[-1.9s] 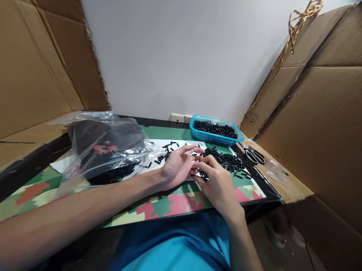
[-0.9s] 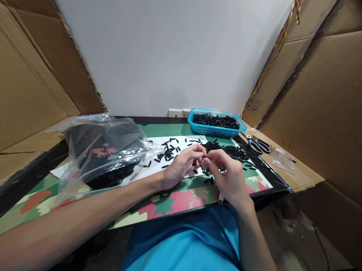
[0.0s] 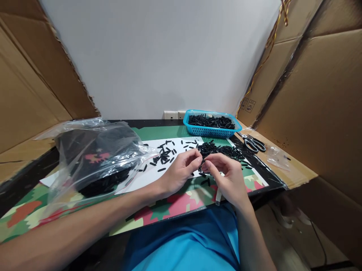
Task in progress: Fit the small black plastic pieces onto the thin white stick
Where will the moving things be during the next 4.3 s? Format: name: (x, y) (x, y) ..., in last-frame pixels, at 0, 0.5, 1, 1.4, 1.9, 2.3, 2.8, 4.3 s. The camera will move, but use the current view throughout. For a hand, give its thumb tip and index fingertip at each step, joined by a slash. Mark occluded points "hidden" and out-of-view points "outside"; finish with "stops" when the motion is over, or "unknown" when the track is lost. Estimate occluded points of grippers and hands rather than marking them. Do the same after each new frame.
left hand: (205, 158)/(200, 166) (208, 162)/(204, 167) (206, 159)/(205, 162) (204, 158)/(206, 161) (189, 168)/(198, 162) (193, 159)/(196, 149) (198, 157)/(194, 136) (202, 155)/(202, 159)
right hand: (206, 163)/(203, 162) (209, 162)/(208, 165) (213, 160)/(210, 162) (212, 160)/(209, 161) (215, 119)/(218, 110) (193, 165)/(188, 165) (198, 162)/(193, 164) (207, 156)/(207, 154)

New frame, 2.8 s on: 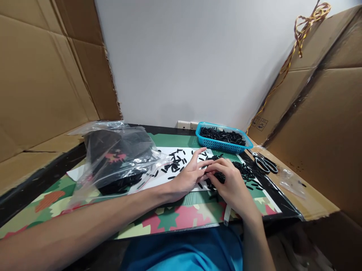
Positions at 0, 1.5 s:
left hand: (211, 168)/(207, 147) (215, 167)/(215, 171)
right hand: (210, 174)/(205, 175) (220, 169)/(220, 167)

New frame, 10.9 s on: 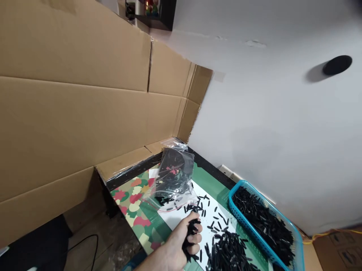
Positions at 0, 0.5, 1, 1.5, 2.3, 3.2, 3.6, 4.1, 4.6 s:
handful of small black plastic pieces: (191, 237) (215, 202) (220, 203) (226, 215) stops
small black plastic piece: hidden hidden hidden hidden (234, 209) (242, 210) stops
left hand: (197, 213)/(193, 222) (226, 189)/(217, 196) (231, 193)/(223, 199) (237, 203)/(231, 210) (236, 201)/(233, 211) (237, 202)/(235, 210) (239, 205)/(236, 215) (239, 207)/(235, 215) (239, 207)/(234, 212)

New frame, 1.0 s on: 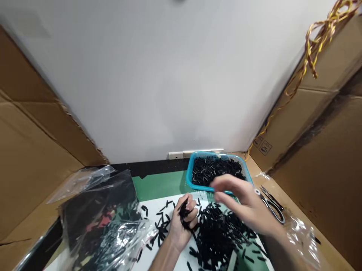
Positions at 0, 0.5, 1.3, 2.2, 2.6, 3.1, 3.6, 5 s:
handful of small black plastic pieces: (184, 215) (196, 219) (198, 218) (194, 217) (197, 218) (197, 220) (195, 219) (181, 213)
small black plastic piece: hidden hidden (199, 205) (205, 200) (205, 199) (206, 201) (205, 200) (202, 216)
left hand: (189, 194)/(186, 205) (199, 196)/(199, 206) (197, 196)/(200, 205) (198, 196)/(200, 206) (202, 197)/(203, 210) (203, 199)/(203, 212) (202, 199)/(200, 211) (185, 194)/(184, 203)
right hand: (212, 195)/(207, 190) (202, 214)/(198, 205) (200, 210)/(200, 209) (207, 200)/(208, 198) (207, 200)/(208, 198) (207, 203)/(207, 200) (207, 200)/(207, 201) (204, 221)/(201, 220)

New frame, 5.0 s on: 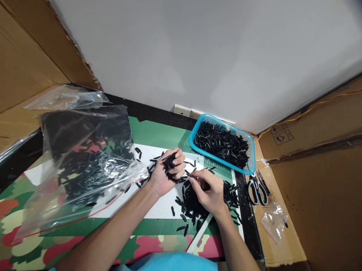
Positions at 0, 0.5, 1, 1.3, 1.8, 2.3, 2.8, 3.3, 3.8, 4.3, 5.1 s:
handful of small black plastic pieces: (170, 166) (182, 178) (183, 179) (183, 178) (182, 178) (170, 168) (169, 168) (184, 182) (188, 186) stops
small black plastic piece: (191, 175) (198, 168) (197, 167) (197, 166) hidden hidden hidden hidden hidden hidden hidden
left hand: (179, 150)/(176, 157) (196, 161)/(190, 171) (198, 162)/(192, 172) (197, 162)/(191, 171) (195, 160)/(190, 171) (180, 152)/(176, 161) (177, 151)/(173, 160) (197, 165)/(192, 176) (202, 170)/(196, 181) (201, 170)/(196, 179) (203, 173)/(197, 180)
right hand: (191, 180)/(189, 178) (201, 171)/(197, 171) (200, 171)/(196, 170) (200, 170)/(196, 169) (209, 166)/(206, 168) (198, 173)/(196, 174) (190, 187)/(187, 188) (209, 182)/(208, 179) (208, 179)/(206, 177) stops

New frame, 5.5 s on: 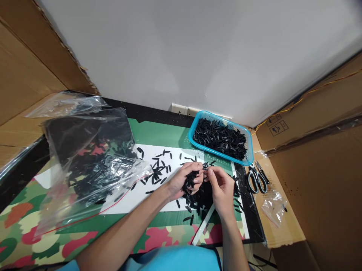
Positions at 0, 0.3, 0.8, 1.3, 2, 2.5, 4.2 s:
small black plastic piece: hidden hidden hidden (197, 170) (205, 167) (207, 168) hidden
left hand: (203, 166)/(198, 173) (199, 162)/(194, 173) (197, 159)/(195, 170) (200, 161)/(197, 170) (202, 163)/(197, 175) (204, 167)/(198, 176) (203, 169)/(197, 179)
right hand: (210, 170)/(206, 173) (217, 161)/(213, 164) (206, 165)/(203, 165) (202, 170)/(198, 169) (210, 167)/(208, 169) (211, 169)/(208, 172) unknown

